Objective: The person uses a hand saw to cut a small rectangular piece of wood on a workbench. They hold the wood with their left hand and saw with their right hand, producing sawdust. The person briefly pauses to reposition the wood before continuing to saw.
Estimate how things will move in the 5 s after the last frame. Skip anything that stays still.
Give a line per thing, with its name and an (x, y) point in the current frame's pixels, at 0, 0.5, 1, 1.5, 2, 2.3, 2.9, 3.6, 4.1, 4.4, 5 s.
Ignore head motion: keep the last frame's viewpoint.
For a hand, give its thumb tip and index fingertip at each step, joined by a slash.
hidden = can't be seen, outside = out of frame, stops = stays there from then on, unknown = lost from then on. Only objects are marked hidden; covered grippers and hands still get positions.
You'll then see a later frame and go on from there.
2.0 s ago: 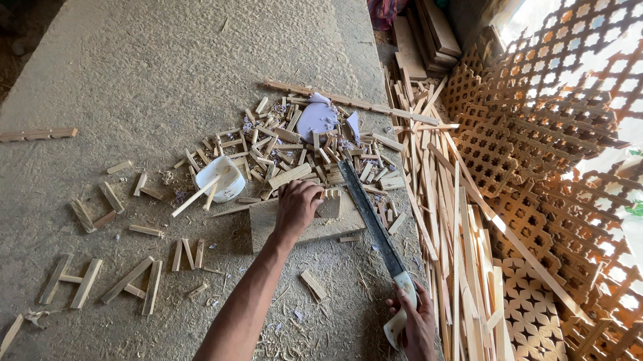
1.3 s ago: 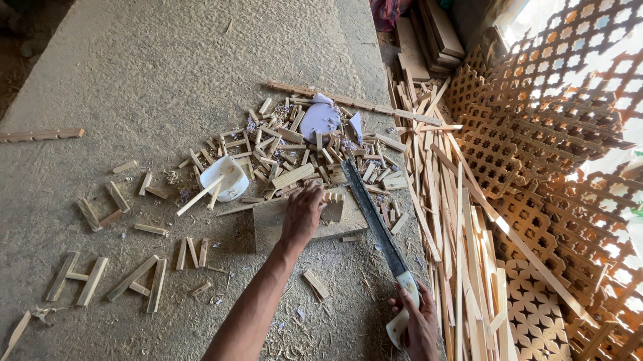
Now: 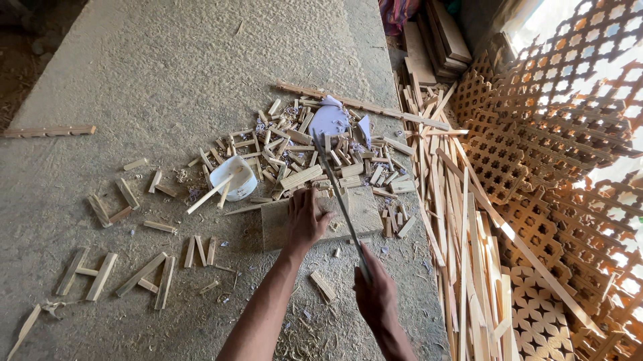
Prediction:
hand saw with white handle: (348, 221) (333, 209) (334, 210) (336, 219) (328, 198) (334, 211) (334, 213) (335, 213) (336, 219) (341, 234) (353, 235)
left hand: (334, 214)/(317, 191) (328, 212)/(315, 189) (328, 211)/(311, 188) (326, 211)/(314, 187) (333, 215)/(315, 194) (322, 214)/(310, 184) (322, 215)/(308, 185) (322, 210)/(309, 181) (319, 210)/(309, 180) (323, 211)/(310, 181) (335, 212)/(313, 185)
right hand: (360, 269)/(364, 247) (346, 259)/(349, 234) (345, 258)/(349, 233) (345, 268)/(348, 240) (341, 249)/(337, 219) (345, 263)/(347, 232) (346, 265)/(348, 234) (344, 255)/(345, 226) (349, 273)/(348, 239) (356, 296)/(357, 259) (364, 284)/(372, 255)

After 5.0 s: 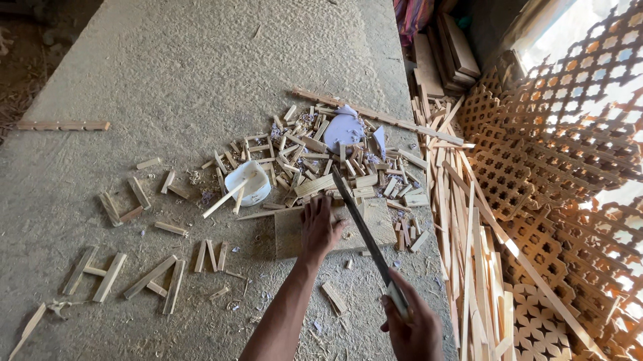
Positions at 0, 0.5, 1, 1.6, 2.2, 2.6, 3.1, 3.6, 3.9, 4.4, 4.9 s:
hand saw with white handle: (374, 251) (375, 242) (368, 236) (361, 226) (370, 242) (377, 260) (353, 236) (358, 249) (368, 241) (369, 242) (372, 254)
right hand: (383, 302)/(392, 272) (383, 294)/(398, 266) (374, 280)/(386, 254) (367, 270)/(381, 244) (377, 287)/(389, 261) (383, 311)/(395, 282) (370, 292)/(365, 267) (377, 304)/(362, 275) (380, 295)/(387, 267) (376, 288)/(387, 259) (378, 304)/(391, 272)

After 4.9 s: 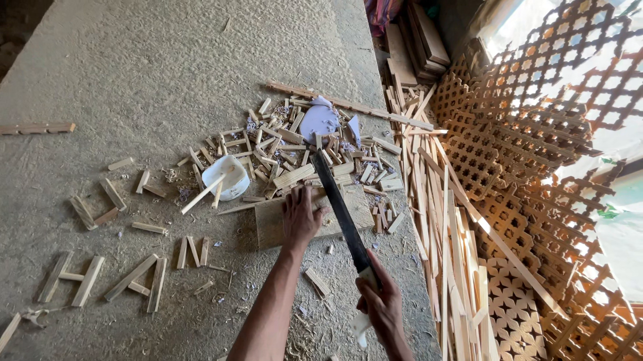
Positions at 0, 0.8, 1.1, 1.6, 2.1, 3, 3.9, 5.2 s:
hand saw with white handle: (351, 235) (368, 251) (358, 232) (338, 216) (354, 204) (393, 240) stops
left hand: (327, 204)/(311, 191) (329, 205)/(311, 189) (330, 207)/(311, 188) (321, 208)/(306, 181) (330, 208)/(311, 188) (324, 191)/(322, 190) (324, 193)/(325, 197) (319, 198)/(319, 198)
right hand: (359, 281)/(370, 250) (373, 301)/(386, 269) (365, 280)/(377, 252) (357, 268)/(352, 243) (365, 263)/(371, 242) (395, 278)/(411, 260) (397, 282)/(413, 262) (398, 284)/(413, 264)

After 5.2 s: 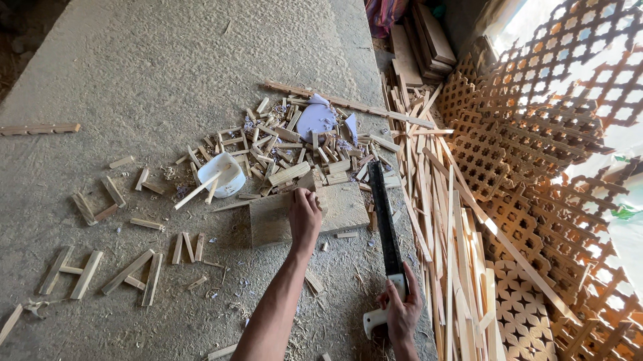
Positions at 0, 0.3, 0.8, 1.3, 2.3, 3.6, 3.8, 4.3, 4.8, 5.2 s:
small notched wood block: (312, 187) (313, 185) (311, 186) (312, 185) (317, 186) (328, 180) (311, 186) (305, 192) (307, 184) (305, 187)
left hand: (311, 196)/(311, 196) (310, 192)/(312, 194) (314, 192)/(318, 197) (313, 188)/(317, 192) (318, 187)/(321, 197) (316, 193)/(312, 173) (295, 196)/(299, 172) (286, 197)/(293, 173) (304, 206)/(286, 165) (303, 205)/(291, 171)

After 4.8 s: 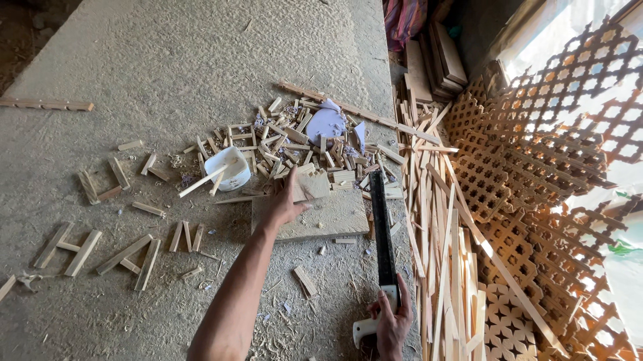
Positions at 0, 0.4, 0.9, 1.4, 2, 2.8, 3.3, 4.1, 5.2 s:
hand saw with white handle: (385, 252) (382, 250) (382, 250) (383, 250) (383, 251) (381, 248) (384, 249) (354, 238) (328, 216)
small notched wood block: (311, 186) (309, 189) (310, 199) (314, 201) (316, 197) (324, 210) (320, 203) (318, 208) (315, 207)
left hand: (307, 207)/(293, 165) (306, 206)/(297, 171) (303, 203)/(285, 184) (316, 211)/(303, 191) (320, 204)/(299, 180) (319, 212)/(309, 185) (308, 208)/(302, 195) (308, 205)/(304, 192) (314, 209)/(307, 194)
right hand: (381, 293)/(400, 274) (379, 291)/(398, 272) (379, 290)/(398, 272) (380, 290)/(398, 271) (380, 290)/(398, 271) (379, 289)/(397, 271) (381, 289)/(395, 272) (358, 287)/(360, 273) (331, 252)/(342, 223)

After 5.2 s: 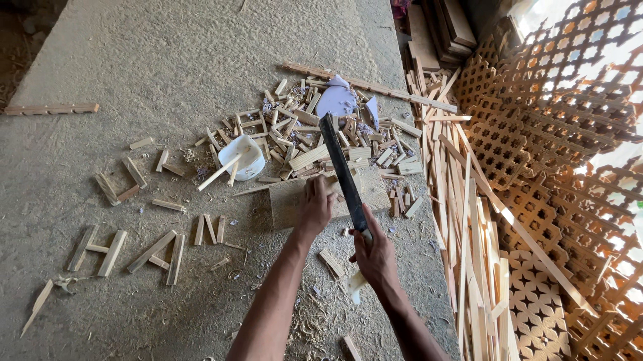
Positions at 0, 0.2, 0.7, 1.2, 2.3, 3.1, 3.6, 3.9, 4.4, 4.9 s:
hand saw with white handle: (353, 199) (353, 199) (352, 196) (361, 212) (351, 193) (349, 190) (356, 207) (351, 191) (358, 208) (350, 192)
right hand: (359, 235)/(368, 205) (359, 238)/(369, 207) (361, 231)/(368, 203) (370, 249)/(377, 221) (357, 233)/(369, 201) (357, 227)/(368, 198) (365, 246)/(377, 215) (358, 224)/(366, 196) (364, 249)/(376, 217) (356, 230)/(366, 199)

